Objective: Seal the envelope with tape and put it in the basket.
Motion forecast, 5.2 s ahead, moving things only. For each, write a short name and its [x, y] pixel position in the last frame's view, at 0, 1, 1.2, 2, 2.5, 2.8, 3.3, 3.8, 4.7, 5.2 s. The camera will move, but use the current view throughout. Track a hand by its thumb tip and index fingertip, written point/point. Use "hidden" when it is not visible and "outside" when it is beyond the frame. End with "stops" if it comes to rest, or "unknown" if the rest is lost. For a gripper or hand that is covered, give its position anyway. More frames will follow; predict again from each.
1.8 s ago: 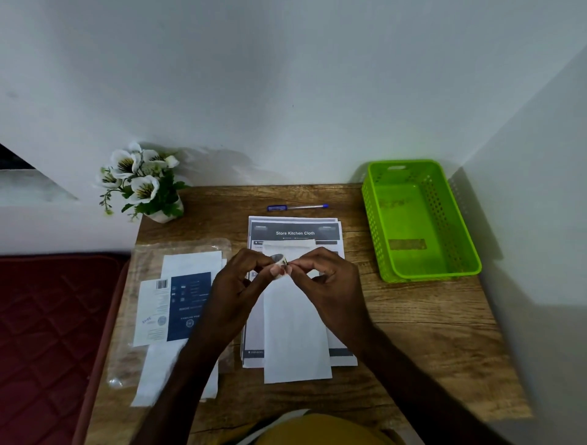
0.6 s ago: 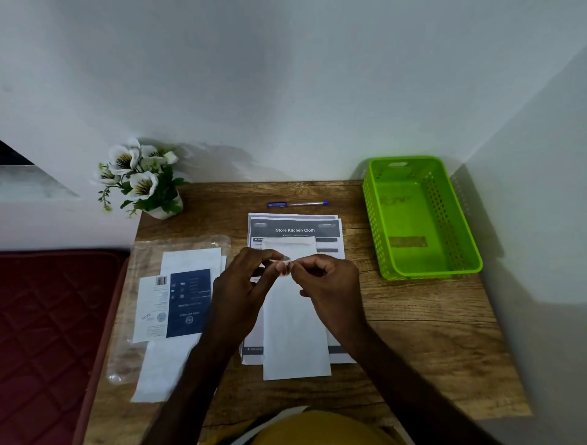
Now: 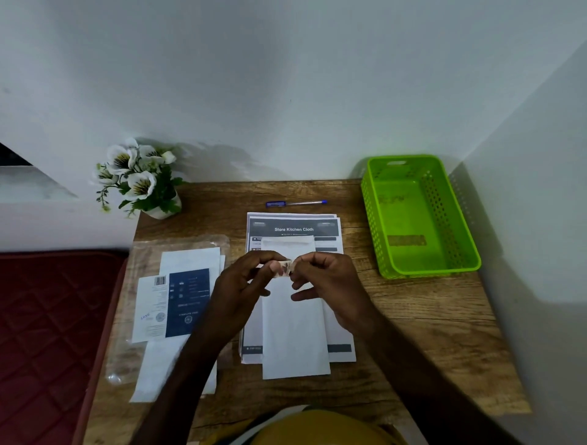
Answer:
small roll of clear tape: [283, 267] [280, 259] [278, 259] [276, 264] [272, 261] [271, 260] [271, 263] [269, 265] [271, 267] [270, 271]
left hand: [273, 263]/[282, 255] [280, 262]/[274, 244] [282, 264]/[271, 237] [266, 258]/[277, 251] [266, 258]/[265, 242] [267, 259]/[266, 242] [258, 253]/[273, 246] [256, 257]/[277, 254] [261, 256]/[275, 253] [262, 261]/[279, 258]
right hand: [295, 266]/[290, 267] [289, 267]/[290, 270] [285, 265]/[286, 271] [286, 265]/[277, 266] [286, 261]/[284, 266] [284, 265]/[282, 268] [282, 263]/[272, 263] [287, 267]/[269, 263] [291, 266]/[275, 268] [293, 269]/[279, 274]

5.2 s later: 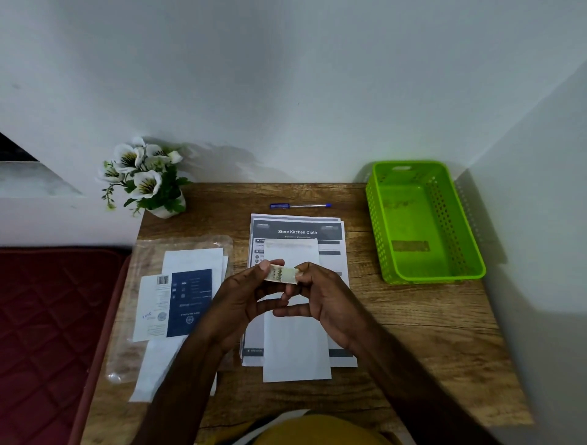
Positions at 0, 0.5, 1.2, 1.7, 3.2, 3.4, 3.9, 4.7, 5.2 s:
small roll of clear tape: [274, 273] [275, 273] [271, 265] [270, 263] [237, 237] [237, 230] [231, 210] stops
small yellowish piece of tape: [291, 275] [291, 275] [289, 270] [287, 269] [299, 271] [301, 271] [307, 271] [311, 264] [313, 265]
left hand: [266, 263]/[283, 261] [268, 263]/[281, 262] [273, 260]/[273, 253] [272, 256]/[271, 248] [225, 231]/[245, 232] [241, 223]/[239, 223] [239, 215]/[232, 216] [302, 282]/[294, 266] [303, 275]/[295, 264]
right hand: [297, 273]/[282, 277] [295, 271]/[281, 276] [296, 269]/[291, 271] [295, 266]/[290, 273] [306, 273]/[297, 274] [307, 272]/[297, 273] [312, 272]/[303, 275] [316, 267]/[307, 271] [315, 267]/[307, 271]

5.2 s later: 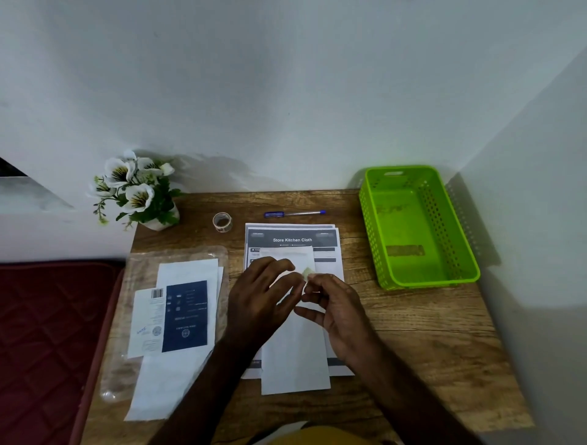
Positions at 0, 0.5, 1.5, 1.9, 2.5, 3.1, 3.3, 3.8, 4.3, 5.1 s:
small yellowish piece of tape: [308, 273] [297, 268] [304, 274] [306, 266] [306, 255] stops
left hand: [298, 284]/[290, 273] [289, 265]/[287, 263] [296, 267]/[296, 265] [297, 256]/[294, 255] [298, 246]/[302, 247] [301, 249]/[299, 252] [302, 251]/[299, 252] [298, 246]/[298, 246] stops
right hand: [311, 276]/[302, 280] [311, 271]/[304, 274] [306, 275]/[306, 279] [309, 271]/[307, 275] [309, 259]/[308, 267] [308, 260]/[307, 267] [307, 258]/[307, 267] [306, 261]/[311, 275] [304, 243]/[319, 265] [303, 259]/[314, 268]

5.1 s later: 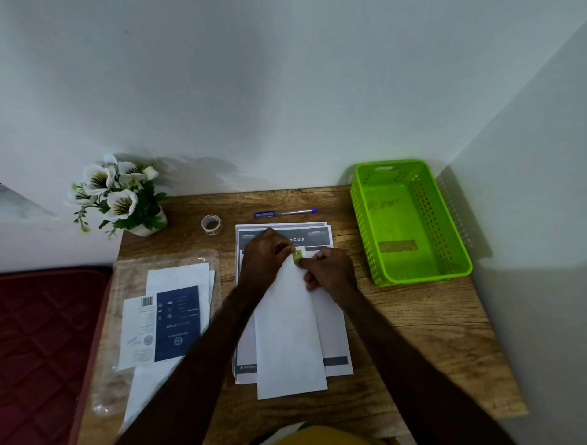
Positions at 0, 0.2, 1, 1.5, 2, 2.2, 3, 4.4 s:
left hand: [290, 247]/[289, 243] [290, 246]/[290, 243] [271, 250]/[272, 247] [267, 255]/[252, 245] [267, 254]/[256, 250] [267, 253]/[261, 247] [262, 249]/[261, 245] [258, 246]/[260, 244]
right hand: [296, 260]/[308, 268] [297, 257]/[307, 269] [310, 251]/[309, 267] [292, 303]/[310, 301] [292, 306]/[312, 302] [291, 306]/[311, 303] [306, 314]/[320, 323] [314, 338]/[310, 328]

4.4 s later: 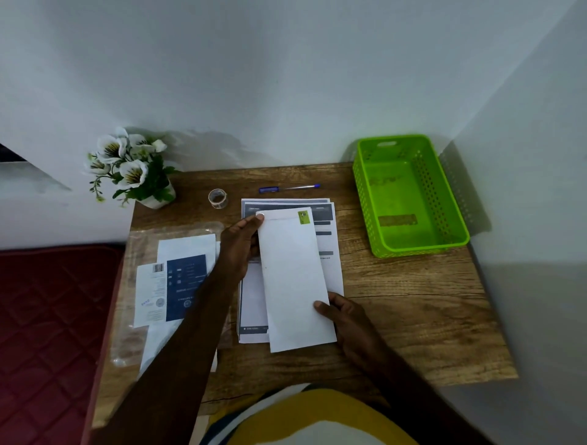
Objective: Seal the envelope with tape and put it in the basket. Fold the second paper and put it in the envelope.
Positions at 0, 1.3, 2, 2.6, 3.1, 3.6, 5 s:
long white envelope: [295, 278] [400, 201] [411, 209] stops
small yellowish piece of tape: [304, 217] [400, 112] hidden hidden hidden hidden hidden
left hand: [261, 218]/[264, 217] [264, 210]/[271, 211] [255, 217]/[266, 216] [266, 221]/[261, 206] [280, 238]/[275, 199] [279, 239]/[262, 194] [275, 258]/[263, 233]
right hand: [314, 303]/[310, 294] [422, 219]/[408, 218] [385, 206]/[393, 194] [330, 232]/[328, 219] [301, 233]/[303, 194] [299, 236]/[306, 204] [312, 243]/[306, 225]

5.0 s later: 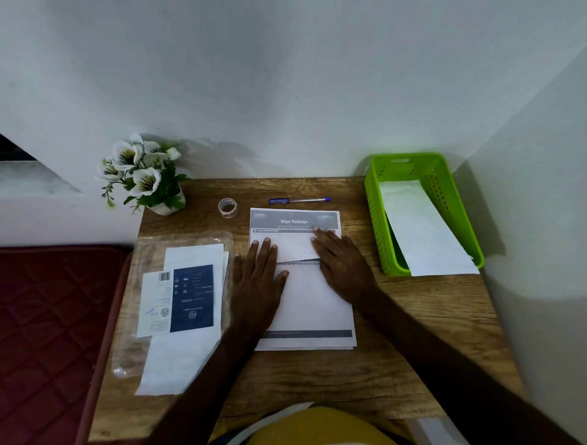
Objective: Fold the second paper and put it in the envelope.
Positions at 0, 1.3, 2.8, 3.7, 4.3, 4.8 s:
printed sheet titled Store Kitchen Cloth: [301, 287] [300, 288] [298, 304] [300, 305] [296, 289] [300, 303]
left hand: [283, 272]/[272, 245] [281, 273]/[259, 242] [285, 308]/[271, 279] [286, 308]/[264, 277] [278, 319]/[244, 285] [286, 315]/[259, 277]
right hand: [322, 258]/[316, 239] [315, 254]/[315, 240] [318, 291]/[320, 269] [308, 303]/[317, 268] [319, 268]/[316, 264] [327, 285]/[318, 270]

